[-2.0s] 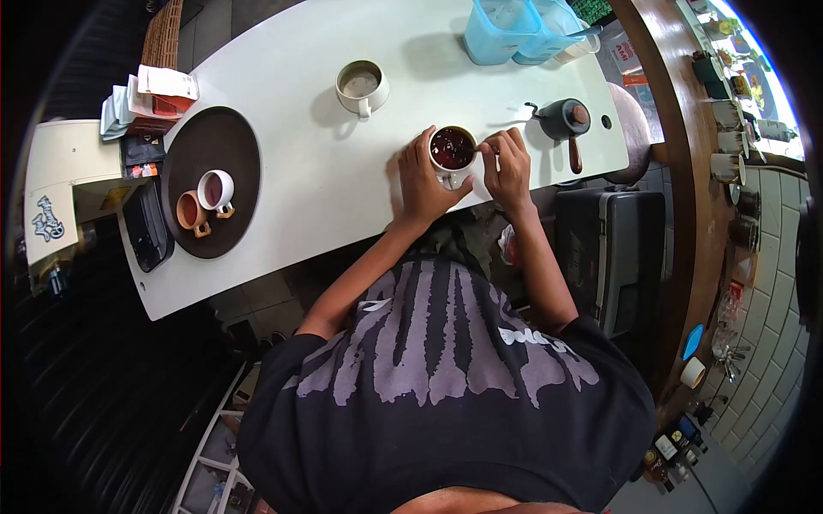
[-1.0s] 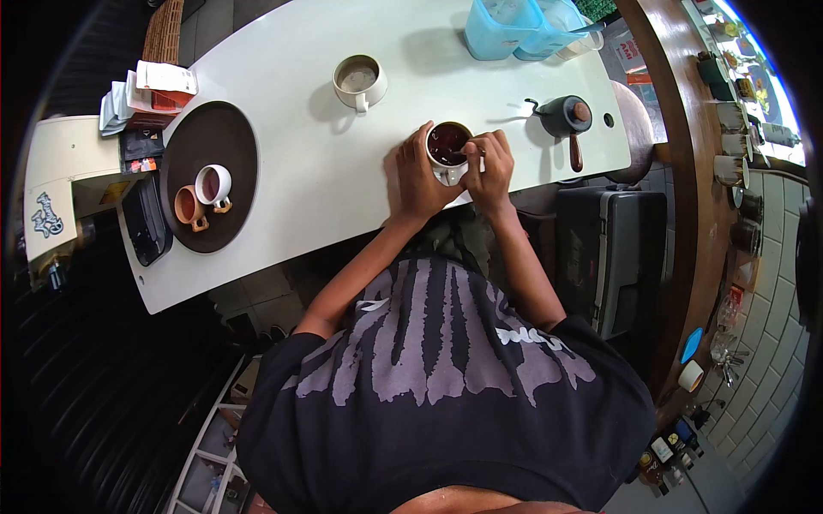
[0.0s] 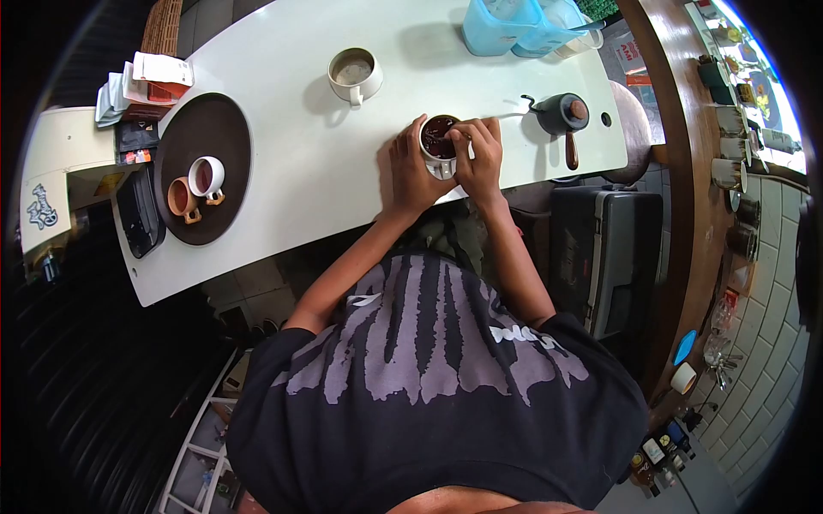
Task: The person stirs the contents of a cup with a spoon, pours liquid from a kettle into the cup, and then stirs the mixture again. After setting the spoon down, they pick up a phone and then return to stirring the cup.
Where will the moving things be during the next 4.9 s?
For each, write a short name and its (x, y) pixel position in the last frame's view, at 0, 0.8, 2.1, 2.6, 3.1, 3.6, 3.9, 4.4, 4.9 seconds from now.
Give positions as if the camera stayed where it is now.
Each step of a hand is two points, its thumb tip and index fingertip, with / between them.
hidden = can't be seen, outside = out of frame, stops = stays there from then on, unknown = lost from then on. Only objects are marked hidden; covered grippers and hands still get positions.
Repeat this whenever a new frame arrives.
white mug with dark red drink: (440, 141) (443, 148) (405, 155) (429, 136) (420, 142) (419, 143) (420, 142) (422, 139) (426, 140)
metal spoon: (457, 140) (462, 150) (414, 148) (432, 150) (446, 136) (435, 133) (435, 153) (452, 141) (452, 141)
left hand: (465, 168)/(422, 113) (464, 170)/(423, 118) (437, 176)/(385, 132) (454, 159)/(405, 111) (443, 164)/(399, 117) (443, 163)/(396, 117) (445, 162)/(397, 116) (445, 159)/(398, 114) (449, 161)/(403, 114)
right hand: (452, 129)/(453, 130) (461, 144)/(463, 145) (409, 145)/(409, 140) (441, 146)/(440, 145) (447, 133)/(450, 134) (442, 125)/(443, 125) (437, 148)/(434, 139) (572, 102)/(603, 101) (582, 99)/(588, 106)

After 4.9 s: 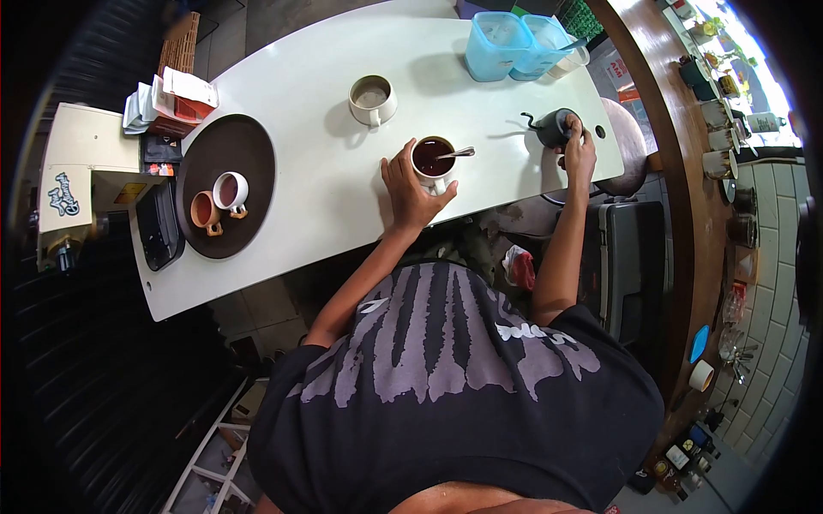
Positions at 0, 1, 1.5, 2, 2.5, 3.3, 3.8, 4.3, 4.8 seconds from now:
black gooseneck kettle with wooden handle: (557, 128) (511, 107) (500, 102) (495, 96) (490, 99) (493, 94) (497, 97) (489, 98) (490, 107)
left hand: (455, 181)/(412, 138) (460, 183)/(417, 139) (461, 182)/(418, 138) (461, 181)/(417, 138) (468, 182)/(404, 134) (470, 191)/(404, 132) (455, 189)/(403, 132) stops
right hand: (572, 114)/(579, 122) (523, 93)/(552, 94) (512, 90)/(541, 84) (502, 86)/(534, 76) (503, 88)/(528, 77) (505, 83)/(524, 79) (508, 87)/(520, 86) (499, 89)/(513, 85) (509, 91)/(515, 94)

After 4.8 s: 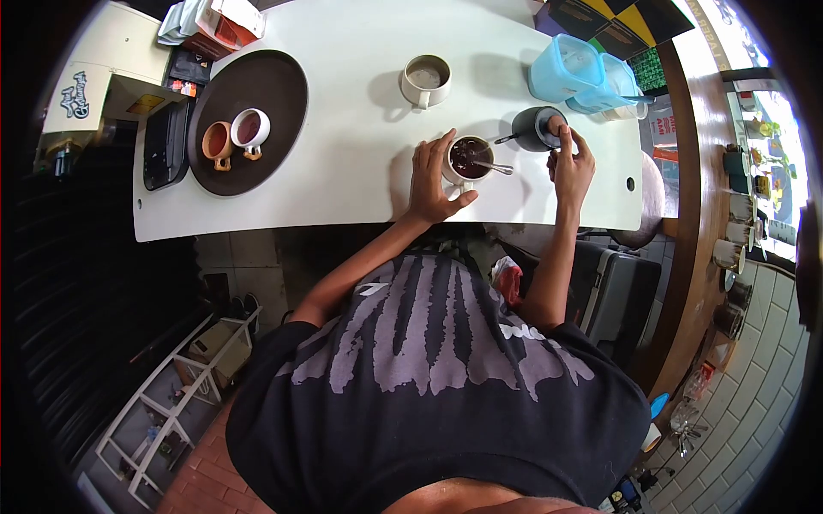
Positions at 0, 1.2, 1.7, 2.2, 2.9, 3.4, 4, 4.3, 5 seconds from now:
white mug with dark red drink: (468, 162) (468, 161) (461, 161) (460, 163) (456, 164) (450, 166) (443, 171) (444, 178) (460, 186)
metal spoon: (494, 166) (494, 166) (480, 151) (482, 153) (480, 149) (474, 157) (457, 164) (463, 158) (485, 180)
black gooseneck kettle with wooden handle: (539, 130) (593, 191) stops
left hand: (481, 193)/(449, 129) (479, 178)/(455, 129) (474, 180)/(442, 122) (478, 187)/(439, 123) (470, 187)/(436, 128) (464, 188)/(434, 132) (461, 193)/(430, 138) (459, 199)/(428, 145) (475, 207)/(447, 152)
right hand: (562, 121)/(564, 124) (525, 176)/(543, 157) (482, 147)/(480, 140) (475, 149)/(472, 145) (481, 146)/(479, 145) (464, 156)/(462, 151) (447, 166)/(441, 157) (462, 160)/(456, 153) (480, 180)/(477, 171)

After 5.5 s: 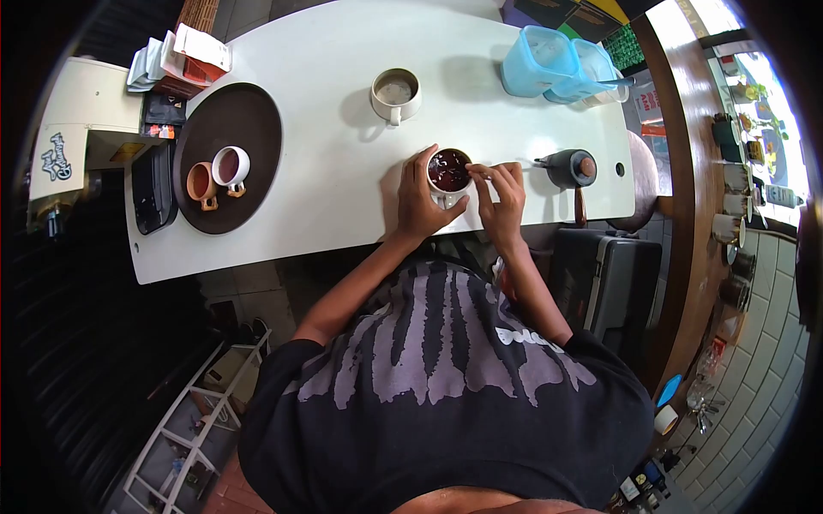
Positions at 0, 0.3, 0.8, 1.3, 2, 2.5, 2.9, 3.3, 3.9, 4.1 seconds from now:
metal spoon: (476, 172) (466, 157) (459, 165) (462, 169) (471, 161) (463, 162) (461, 172) (470, 174) (466, 174) (470, 159)
right hand: (474, 173)/(468, 162) (459, 158)/(455, 146) (455, 163)/(451, 154) (458, 165)/(455, 157) (470, 162)/(468, 153) (462, 162)/(460, 152) (460, 170)/(457, 160) (471, 170)/(468, 164) (462, 171)/(461, 163) (472, 160)/(470, 152)

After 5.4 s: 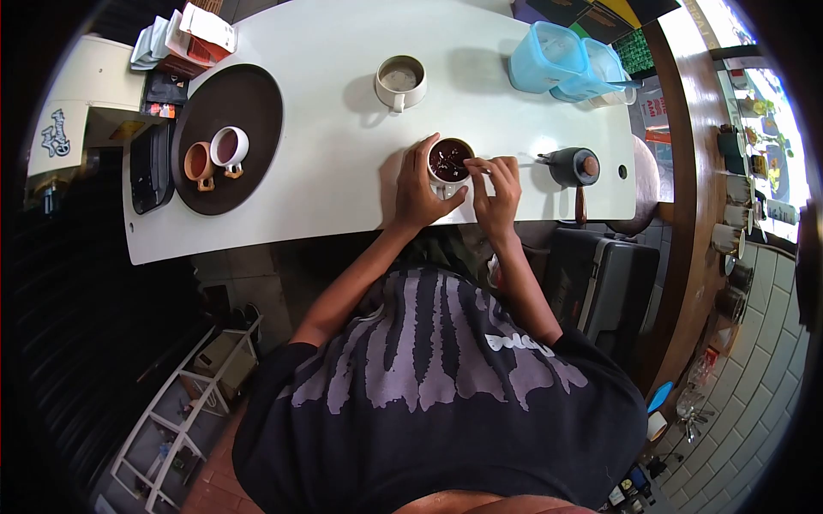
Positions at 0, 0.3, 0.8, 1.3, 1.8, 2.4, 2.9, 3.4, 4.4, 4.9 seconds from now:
white mug with dark red drink: (450, 164) (441, 166) (436, 164) (439, 162) (429, 162) (401, 166) (404, 167) (342, 172) (255, 146) (265, 145)
metal spoon: (473, 166) (457, 148) (450, 147) (448, 157) (434, 167) (405, 164) (430, 169) (375, 158) (274, 129) (270, 123)
left hand: (465, 182)/(435, 132) (457, 181)/(427, 130) (458, 185)/(414, 127) (462, 184)/(407, 129) (449, 185)/(397, 134) (430, 190)/(375, 138) (429, 176)/(381, 144) (372, 174)/(314, 151) (280, 160)/(236, 121) (287, 162)/(252, 115)
right hand: (470, 166)/(468, 159) (453, 146)/(448, 139) (445, 146)/(440, 139) (441, 158)/(436, 149) (431, 166)/(425, 158) (406, 168)/(400, 158) (444, 178)/(439, 168) (399, 153)/(396, 146) (273, 123)/(266, 121) (271, 123)/(261, 118)

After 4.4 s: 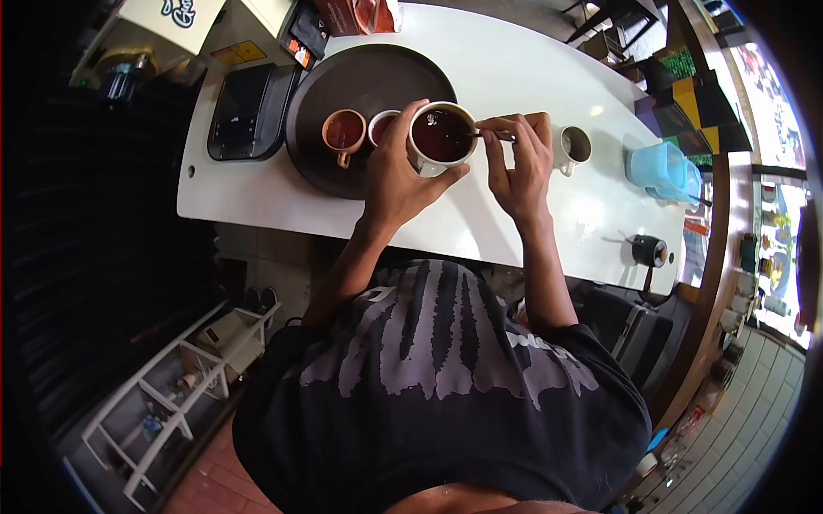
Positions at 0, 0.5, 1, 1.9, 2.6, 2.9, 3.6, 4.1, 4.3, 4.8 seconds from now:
white mug with dark red drink: (441, 137) (443, 139) (468, 162) (490, 188) (490, 190) (491, 190) (493, 189) (476, 184) (470, 181) (455, 176)
metal spoon: (484, 135) (471, 123) (487, 152) (508, 201) (502, 198) (510, 189) (518, 193) (495, 178) (488, 180) (477, 181)
left hand: (466, 165)/(424, 99) (465, 168)/(436, 101) (481, 188)/(464, 121) (497, 213)/(491, 159) (497, 211)/(491, 160) (497, 211)/(491, 160) (498, 210)/(490, 158) (489, 201)/(462, 154) (481, 198)/(452, 156) (472, 208)/(421, 160)
right hand: (482, 128)/(481, 123) (468, 123)/(464, 114) (481, 148)/(479, 139) (513, 200)/(514, 194) (502, 192)/(502, 186) (510, 185)/(508, 177) (521, 187)/(519, 183) (491, 173)/(487, 169) (483, 180)/(482, 175) (474, 184)/(474, 164)

